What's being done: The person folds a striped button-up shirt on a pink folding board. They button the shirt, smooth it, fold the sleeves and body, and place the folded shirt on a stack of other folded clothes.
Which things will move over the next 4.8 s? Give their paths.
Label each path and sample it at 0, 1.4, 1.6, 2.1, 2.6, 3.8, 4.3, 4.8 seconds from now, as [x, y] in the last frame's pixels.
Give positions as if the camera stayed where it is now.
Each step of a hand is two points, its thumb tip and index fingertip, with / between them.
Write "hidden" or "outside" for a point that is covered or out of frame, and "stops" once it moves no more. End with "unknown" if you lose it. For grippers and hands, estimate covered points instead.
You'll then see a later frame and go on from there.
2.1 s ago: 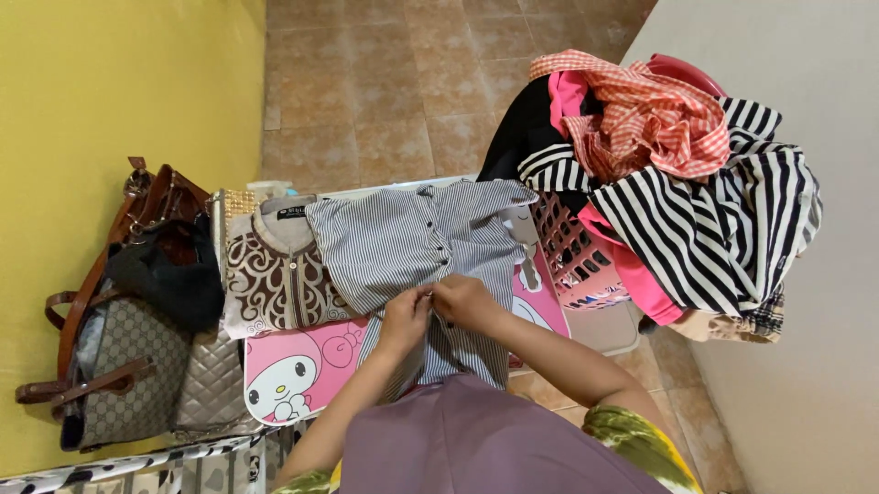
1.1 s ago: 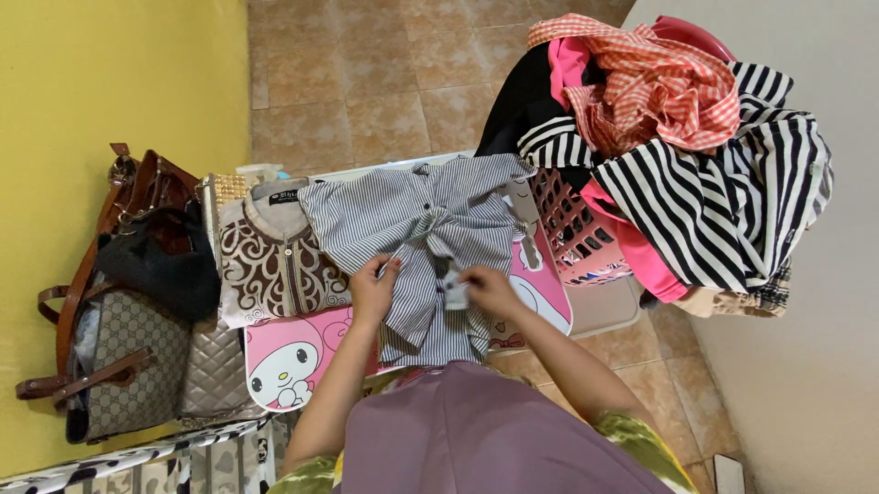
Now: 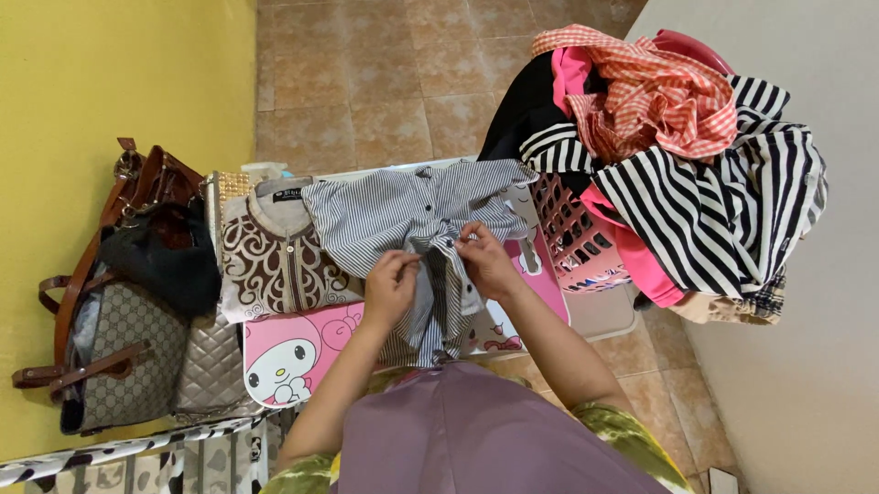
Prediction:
thin-striped button-up shirt: [429, 244] [429, 246] [429, 244] [436, 246] [444, 244] [399, 270] [414, 268] [417, 269]
left hand: [411, 269]/[419, 264] [426, 267]/[414, 254] [432, 270]/[427, 260] [440, 290]/[446, 278] [458, 289]/[455, 277] [290, 257]/[297, 261] [295, 283]/[298, 291] [279, 275]/[300, 276]
right hand: [456, 249]/[463, 238] [432, 267]/[433, 257] [436, 266]/[435, 255] [449, 281]/[445, 277] [459, 274]/[453, 270] [515, 275]/[511, 280] [529, 247]/[526, 242] [535, 234]/[525, 237]

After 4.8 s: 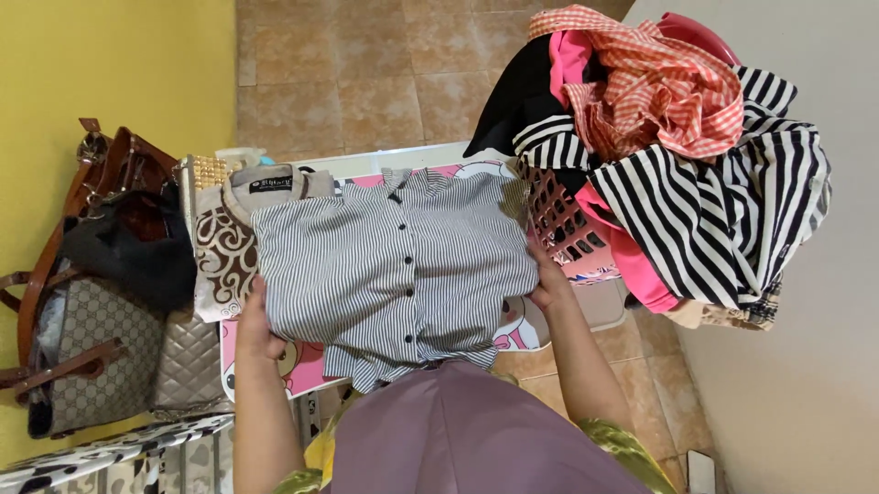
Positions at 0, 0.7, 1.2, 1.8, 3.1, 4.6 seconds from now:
thin-striped button-up shirt: [404, 272] [390, 259] [389, 262] [406, 263] [394, 251] [399, 259]
left hand: [257, 279]/[279, 278] [254, 232]/[264, 239] [230, 263]/[250, 288] [275, 257]/[272, 260] [273, 272]/[278, 279] [404, 322]/[402, 319]
right hand: [528, 236]/[517, 238] [511, 212]/[507, 208] [507, 222]/[512, 229] [527, 210]/[528, 214] [510, 241]/[508, 238] [430, 323]/[426, 324]

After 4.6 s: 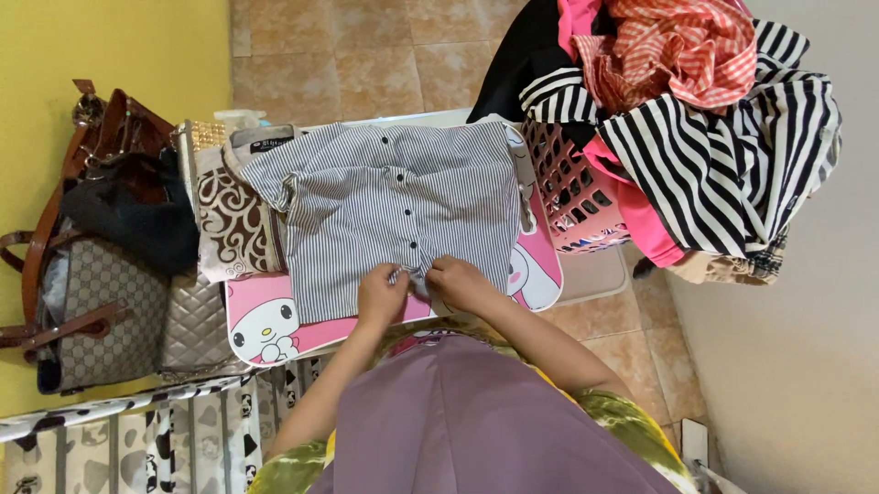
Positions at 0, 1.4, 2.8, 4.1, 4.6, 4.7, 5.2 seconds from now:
left hand: [409, 280]/[406, 277] [412, 264]/[414, 261] [427, 284]/[430, 280] [415, 289]/[425, 285] [344, 274]/[290, 263] [341, 281]/[289, 272] [397, 301]/[391, 290]
right hand: [435, 280]/[431, 281] [426, 275]/[434, 262] [430, 277]/[428, 270] [428, 289]/[429, 284] [467, 289]/[474, 267] [484, 289]/[489, 271] [483, 273]/[488, 230]

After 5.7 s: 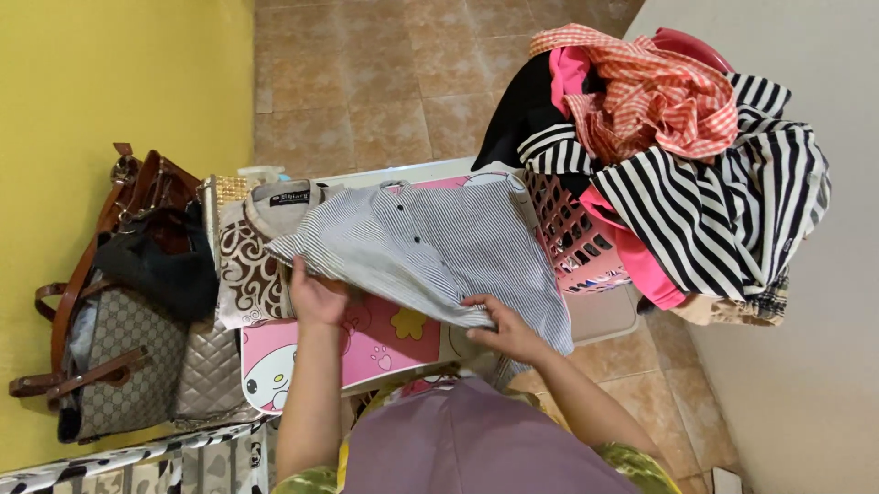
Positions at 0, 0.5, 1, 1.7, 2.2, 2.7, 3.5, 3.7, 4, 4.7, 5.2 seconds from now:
thin-striped button-up shirt: [433, 257] [389, 307] [386, 310] [408, 324] [388, 292] [358, 181] [398, 260] [393, 262] [391, 258] [382, 256] [396, 274]
left hand: [301, 264]/[319, 255] [227, 364]/[247, 383] [286, 287]/[271, 287] [339, 276]/[339, 267] [251, 235]/[277, 223] [171, 261]/[186, 254] [346, 306]/[323, 280] [357, 313]/[332, 288] [323, 300]/[280, 289] [227, 304]/[228, 301] [379, 305]/[367, 278]
right hand: [487, 335]/[473, 305] [519, 352]/[508, 329] [502, 252]/[507, 245] [552, 279]/[541, 265] [540, 207]/[527, 187] [555, 215]/[559, 220] [406, 303]/[400, 286] [398, 314]/[396, 284] [539, 275]/[556, 259] [549, 271]/[559, 273] [432, 298]/[427, 279]

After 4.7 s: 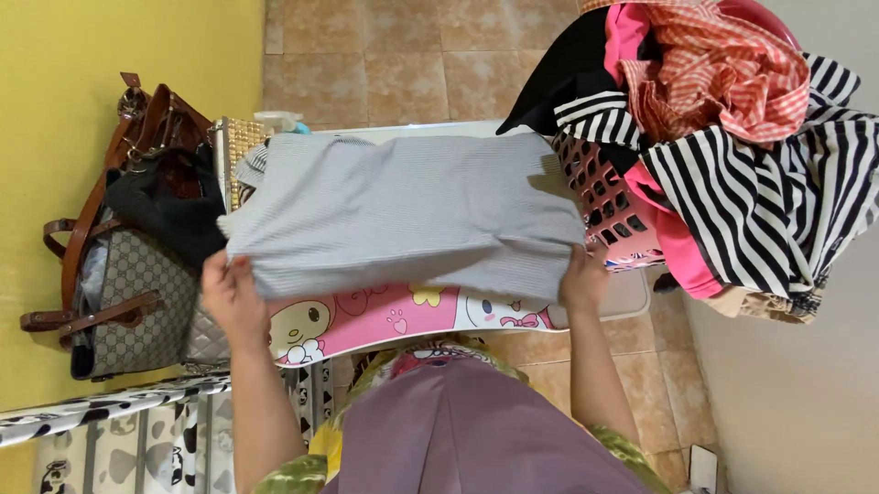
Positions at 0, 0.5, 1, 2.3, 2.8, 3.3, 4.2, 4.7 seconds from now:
thin-striped button-up shirt: [405, 217] [417, 237] [408, 239] [410, 236] [417, 239] [409, 240] [404, 241] [406, 216]
left hand: [244, 254]/[244, 250] [399, 267]/[389, 239] [321, 253]/[273, 247] [263, 327]/[283, 304] [257, 233]/[247, 232] [252, 195]/[249, 190] [268, 334]/[294, 317] [259, 281]/[260, 288]
right hand: [574, 247]/[583, 249] [451, 264]/[447, 244] [520, 234]/[537, 211] [527, 324]/[525, 316] [527, 313]/[537, 312] [528, 310]/[540, 312] [576, 303]/[561, 299] [580, 263]/[572, 265]

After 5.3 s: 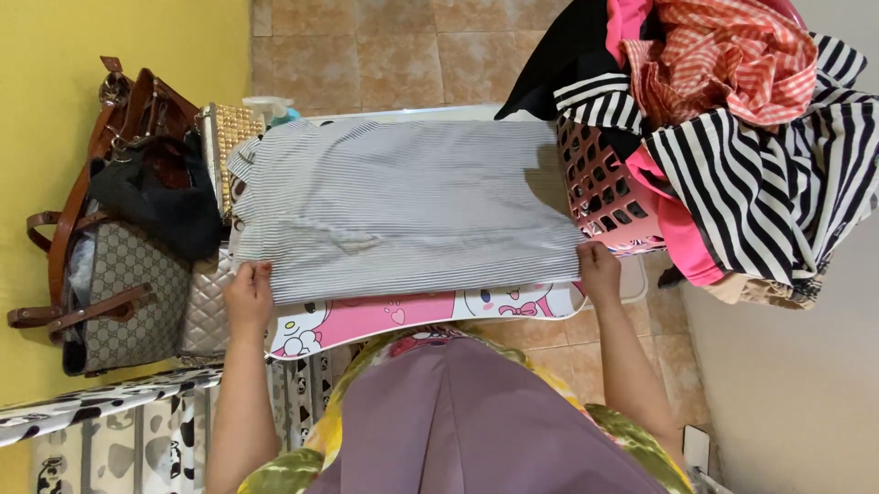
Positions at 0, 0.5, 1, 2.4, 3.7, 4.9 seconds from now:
left hand: [270, 262]/[272, 273] [263, 263]/[259, 265] [385, 279]/[350, 227] [285, 273]/[234, 269] [260, 299]/[223, 268] [396, 185]/[379, 159]
right hand: [580, 244]/[577, 248] [573, 235]/[575, 235] [413, 283]/[405, 258] [554, 249]/[579, 231] [571, 281]/[575, 249] [434, 196]/[433, 173]

